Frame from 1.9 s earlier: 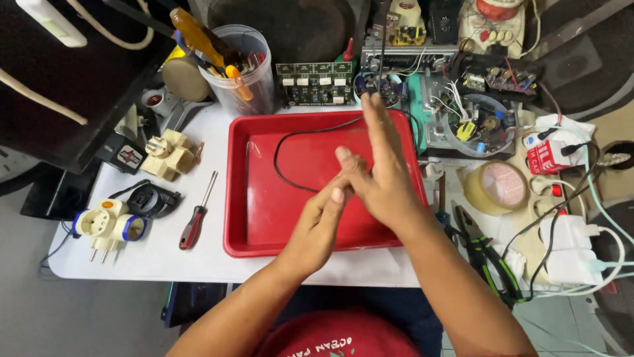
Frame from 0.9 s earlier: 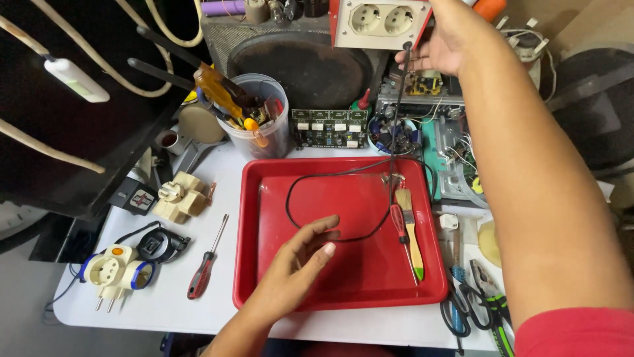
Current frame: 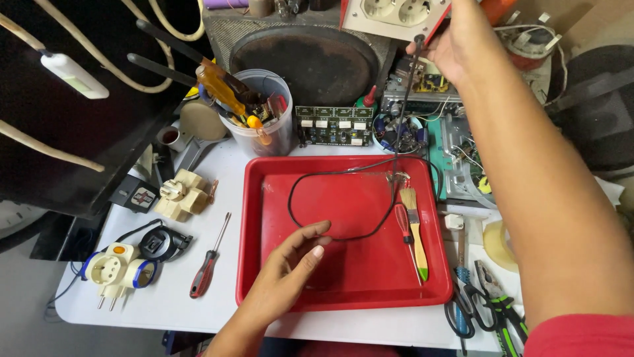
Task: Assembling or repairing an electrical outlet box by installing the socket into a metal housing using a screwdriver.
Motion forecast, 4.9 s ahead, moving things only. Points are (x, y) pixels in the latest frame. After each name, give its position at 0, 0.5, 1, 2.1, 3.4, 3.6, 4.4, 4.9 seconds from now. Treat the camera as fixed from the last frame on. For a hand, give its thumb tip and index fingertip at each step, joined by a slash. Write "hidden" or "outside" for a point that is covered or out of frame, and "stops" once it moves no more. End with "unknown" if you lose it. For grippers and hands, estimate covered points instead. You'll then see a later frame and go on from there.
red metal outlet box with cream double socket and black cord: (394, 17) (403, 49) (415, 97) (329, 187) (330, 217) (326, 212) (349, 231) (333, 236)
left hand: (319, 250)/(328, 226) (320, 254)/(329, 231) (349, 270)/(345, 255) (295, 211)/(317, 178) (309, 241)/(325, 216) (300, 227)/(308, 218) (294, 231)/(340, 220) (286, 231)/(330, 220)

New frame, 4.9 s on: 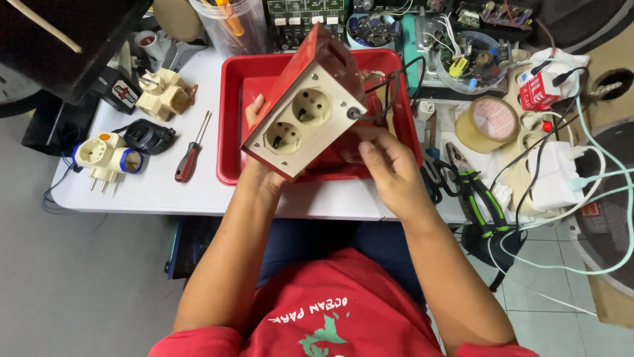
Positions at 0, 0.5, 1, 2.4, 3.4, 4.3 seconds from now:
red metal outlet box with cream double socket and black cord: (305, 104) (295, 113) (284, 95) (299, 113) (305, 127) (309, 120)
left hand: (256, 86)/(302, 90) (234, 97)/(278, 94) (220, 96)/(259, 87) (301, 129)/(290, 133) (247, 178)/(237, 164) (289, 167)/(267, 84)
right hand: (360, 143)/(348, 135) (421, 106)/(375, 102) (370, 1)/outside (316, 155)/(305, 68) (322, 140)/(295, 94) (328, 169)/(298, 82)

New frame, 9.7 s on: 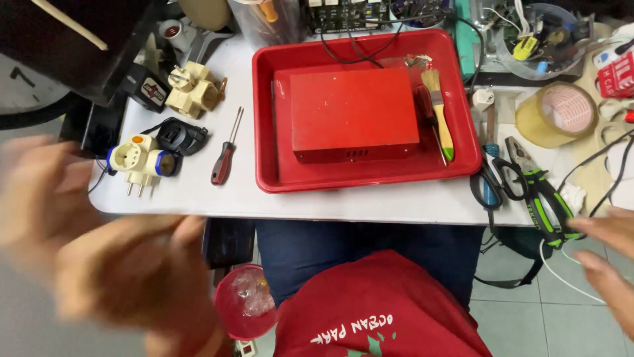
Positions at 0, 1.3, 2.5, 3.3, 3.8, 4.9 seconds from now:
red metal outlet box with cream double socket and black cord: (354, 114) (374, 115) (369, 112) (372, 138) (373, 138) (372, 127)
left hand: (193, 299)/(174, 256) (357, 174)/(350, 67) (355, 177)/(318, 60) (364, 205)/(334, 96) (364, 205)/(335, 95) (367, 194)/(331, 79)

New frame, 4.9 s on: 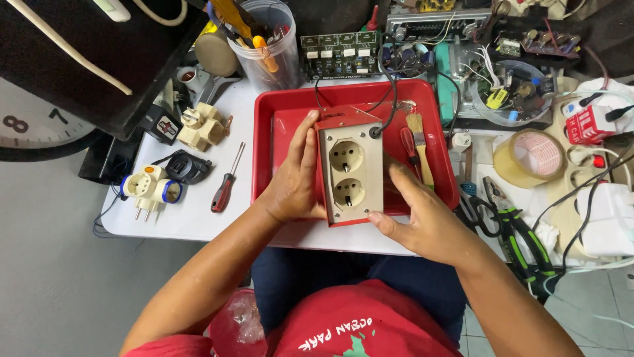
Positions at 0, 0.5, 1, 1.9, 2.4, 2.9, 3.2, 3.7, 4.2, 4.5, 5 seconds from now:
red metal outlet box with cream double socket and black cord: (351, 169) (342, 141) (340, 133) (335, 124) stops
short screwdriver with dark red and black handle: (228, 180) (228, 180) (228, 180) (228, 180) (230, 179) (219, 184) (266, 219) (401, 261) (380, 164) (387, 182) (391, 182)
long screwdriver with ribbed bright red handle: (411, 154) (411, 154) (411, 154) (411, 154) (411, 154) (411, 154) (411, 154) (411, 154) (411, 154) (411, 154) (416, 178)
left hand: (349, 227)/(315, 128) (348, 202)/(300, 101) (347, 192)/(301, 91) (341, 175)/(296, 95) (230, 187)/(229, 189) (220, 195)/(214, 188) (271, 237)/(273, 227) (386, 280)/(383, 261) (292, 218)/(305, 198) (286, 156)/(270, 90) (311, 94)/(319, 73)
right hand: (367, 217)/(374, 163) (377, 217)/(383, 162) (376, 210)/(373, 167) (389, 180)/(385, 146) (386, 184)/(390, 198) (391, 184)/(385, 184) (375, 218)/(376, 213) (397, 259)/(376, 241) (383, 172)/(391, 170) (382, 157)/(401, 146) (390, 138)/(407, 133)

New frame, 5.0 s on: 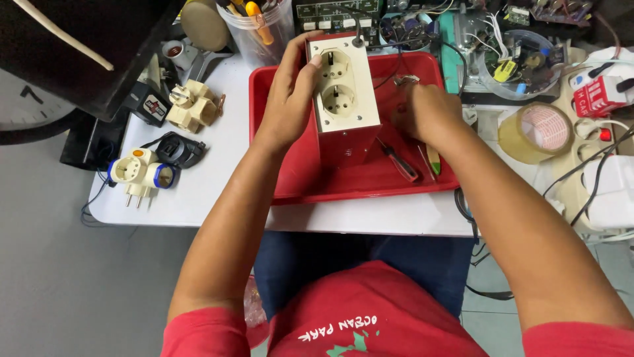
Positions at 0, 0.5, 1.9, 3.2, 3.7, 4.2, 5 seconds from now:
red metal outlet box with cream double socket and black cord: (343, 97) (339, 99) (346, 94) hidden (360, 106) stops
long screwdriver with ribbed bright red handle: (422, 154) (519, 118) (409, 200) (409, 192) (406, 189) (410, 189) (420, 192)
left hand: (316, 60)/(323, 37) (308, 65)/(312, 48) (314, 60)/(314, 31) unknown
right hand: (394, 113)/(411, 108) (545, 135)/(541, 134) (421, 216)/(399, 227) (413, 208)/(389, 219) (408, 204)/(386, 216) (418, 201)/(394, 218) (425, 196)/(404, 211)

